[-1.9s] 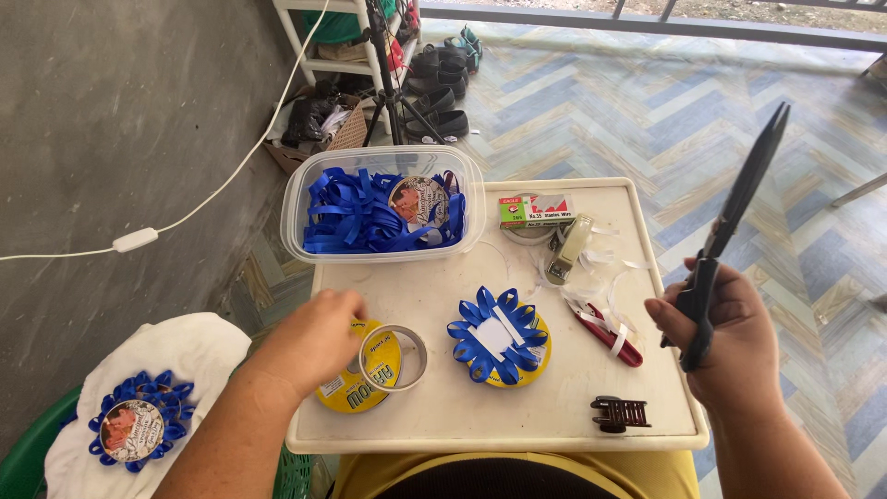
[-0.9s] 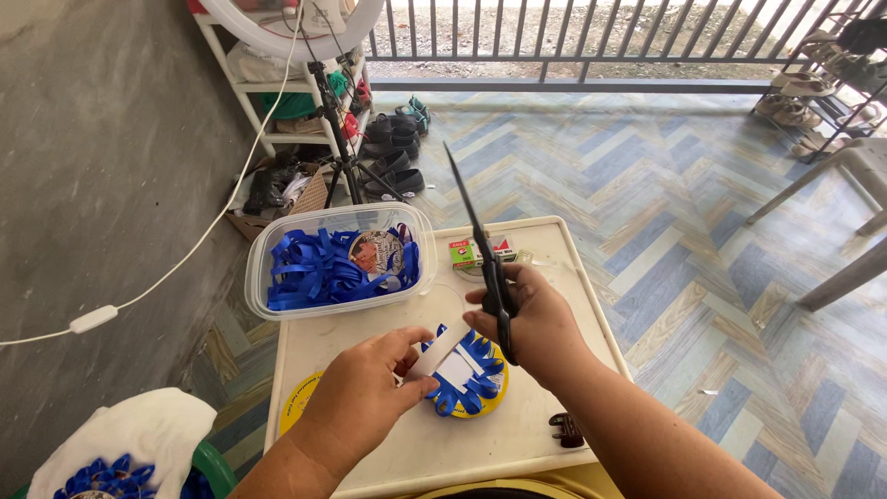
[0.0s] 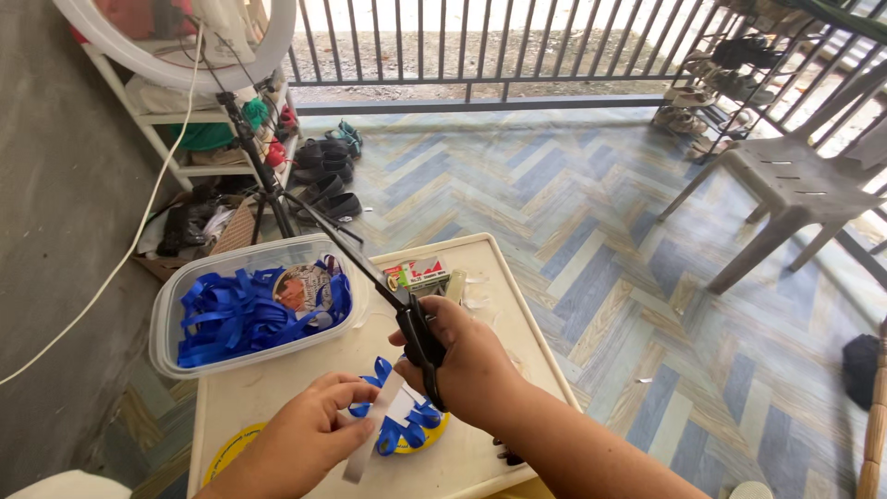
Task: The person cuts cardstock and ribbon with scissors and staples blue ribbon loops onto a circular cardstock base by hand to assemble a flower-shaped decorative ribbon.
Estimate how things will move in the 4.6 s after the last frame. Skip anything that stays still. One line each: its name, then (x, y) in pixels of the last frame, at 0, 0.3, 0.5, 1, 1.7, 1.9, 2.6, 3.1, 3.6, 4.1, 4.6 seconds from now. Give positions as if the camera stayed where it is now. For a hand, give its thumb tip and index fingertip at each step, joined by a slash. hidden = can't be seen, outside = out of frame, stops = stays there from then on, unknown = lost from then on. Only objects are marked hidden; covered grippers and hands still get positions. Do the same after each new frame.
black-handled scissors: (399, 302) (401, 300) (429, 273) (423, 383) (421, 403) (421, 405) (424, 394) (440, 387) (441, 397) (429, 377) (423, 376)
white tape roll: (362, 446) (349, 461) (332, 464) (283, 420) (287, 439) (285, 449) (272, 449) (249, 461) (218, 478) stops
short white tape strip: hidden hidden hidden hidden hidden hidden hidden hidden (316, 342) (371, 320) (382, 323)
left hand: (371, 427)/(382, 402) (366, 447)/(380, 410) (349, 435)/(370, 393) (308, 381)/(319, 342) (321, 400)/(334, 351) (326, 407)/(341, 358) (307, 428)/(328, 353) (302, 467)/(311, 383) (348, 337)/(341, 327) (359, 306)/(369, 312) (374, 314)/(382, 319)
right hand: (396, 367)/(406, 312) (393, 364)/(410, 312) (418, 343)/(436, 291) (438, 465)/(437, 376) (443, 472)/(437, 406) (447, 472)/(437, 412) (447, 472)/(437, 404) (451, 451)/(451, 384) (463, 463)/(464, 409) (447, 444)/(431, 403) (438, 438)/(427, 416)

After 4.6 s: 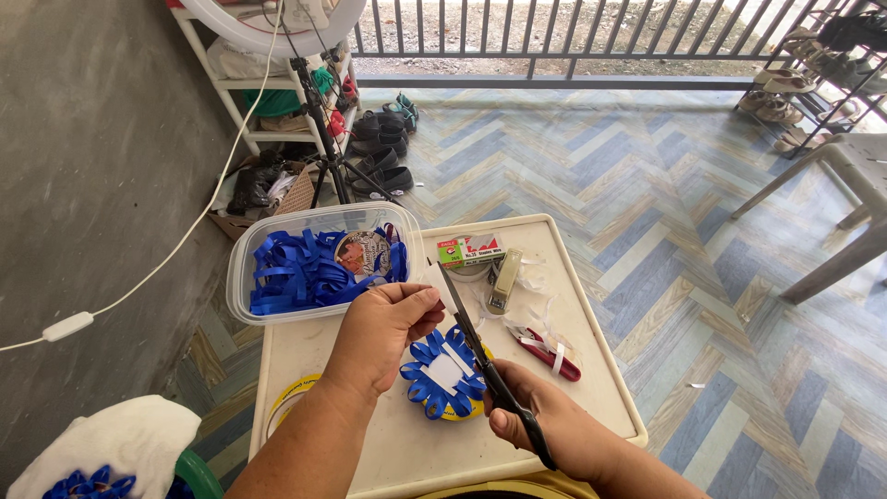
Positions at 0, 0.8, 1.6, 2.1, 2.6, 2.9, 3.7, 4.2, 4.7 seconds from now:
black-handled scissors: (480, 355) (484, 363) (558, 268) (532, 254) (551, 268) stops
short white tape strip: (438, 299) (442, 306) (403, 314) (425, 345) (414, 340) (426, 347) stops
left hand: (431, 290)/(437, 296) (436, 298)/(442, 303) (395, 331)/(403, 325) (413, 350)/(421, 341) (394, 346)/(400, 332) (382, 357)/(393, 347) (385, 369)/(401, 360) (393, 373)/(407, 357) (398, 371)/(428, 351)
right hand: (492, 416)/(475, 395) (484, 421)/(472, 386) (558, 311)/(571, 286) (506, 302)/(506, 291) (439, 345)/(440, 342) (439, 332)/(446, 331) stops

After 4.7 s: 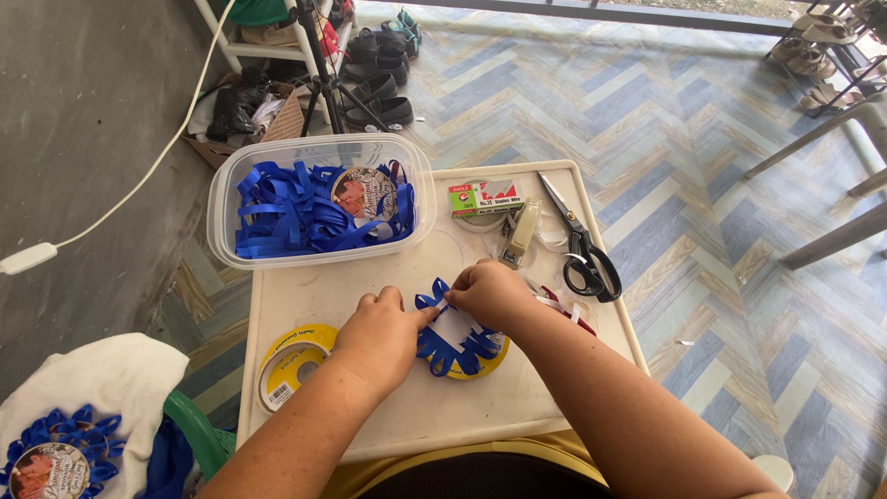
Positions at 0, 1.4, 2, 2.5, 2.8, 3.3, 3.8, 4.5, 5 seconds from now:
blue ribbon flower with white cardstock center: (455, 328) (459, 321) (471, 354) (473, 359) (486, 354) (478, 336) (486, 325) (490, 323) (493, 320)
short white tape strip: (439, 308) (443, 303) (458, 336) hidden hidden hidden hidden hidden hidden
left hand: (406, 335)/(438, 315) (448, 293)/(437, 266) (464, 315)/(464, 306) (459, 338)/(454, 297) (468, 335)/(462, 299) (460, 319)/(471, 318) (475, 326)/(473, 314) (487, 332)/(485, 315) (487, 325)/(488, 320)
right hand: (448, 299)/(457, 297) (632, 281)/(640, 282) (484, 343)/(476, 285) (480, 341)/(480, 290) (493, 330)/(493, 282) (500, 314)/(515, 280) (486, 312)/(484, 315) stops

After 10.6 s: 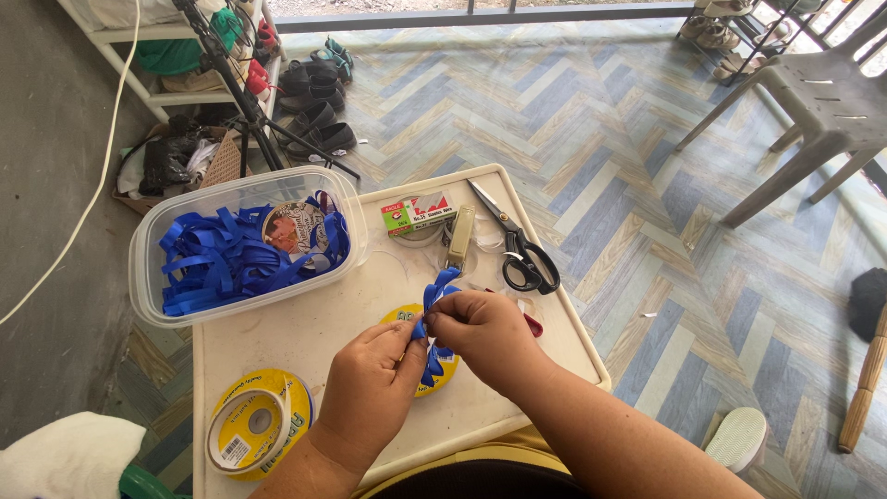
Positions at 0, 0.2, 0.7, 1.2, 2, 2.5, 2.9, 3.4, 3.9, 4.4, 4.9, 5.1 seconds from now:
blue ribbon flower with white cardstock center: (434, 324) (433, 323) (434, 326) (432, 325) (432, 322) (434, 324) (434, 321) (433, 325) (411, 303) (392, 297) (396, 303) (385, 296)
left hand: (422, 344)/(420, 321) (421, 344)/(419, 320) (421, 343)/(420, 321) (421, 343)/(420, 319) (417, 338)/(418, 322) (419, 339)/(418, 325) (417, 339)/(417, 325) (417, 337)/(418, 329) (364, 308)/(374, 314) (345, 305)/(356, 301) (348, 309)/(361, 306) (337, 307)/(348, 300)
right hand: (431, 320)/(424, 318) (429, 322)/(424, 325) (431, 322)/(424, 319) (430, 321)/(424, 322) (428, 318)/(423, 323) (428, 317)/(422, 319) (427, 318)/(425, 326) (430, 318)/(424, 322) (440, 322)/(433, 318) (456, 329)/(455, 332) (445, 345)/(451, 341) (450, 343)/(451, 335)

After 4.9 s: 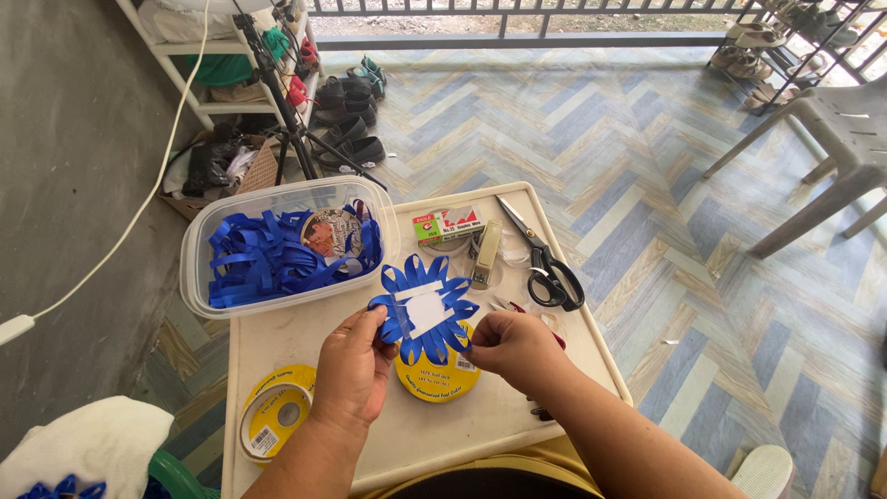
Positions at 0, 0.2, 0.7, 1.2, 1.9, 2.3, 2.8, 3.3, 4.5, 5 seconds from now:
blue ribbon flower with white cardstock center: (424, 309) (414, 302) (455, 313) (471, 360) (446, 320) (446, 315) stops
left hand: (378, 312)/(391, 309) (369, 310)/(379, 303) (410, 330)/(420, 316) (444, 365)/(455, 356) (435, 331)/(430, 327) (436, 332)/(434, 329) (436, 333)/(434, 327) (435, 335)/(436, 323) (432, 331)/(432, 312) (431, 332)/(429, 314)
right hand: (469, 353)/(475, 350) (473, 352)/(475, 344) (472, 318)/(473, 290) (491, 365)/(458, 291) (444, 325)/(445, 320) (440, 324)/(441, 318) (440, 321)/(441, 319) (439, 323)/(441, 319) (435, 315)/(434, 312) (437, 317)/(435, 313)

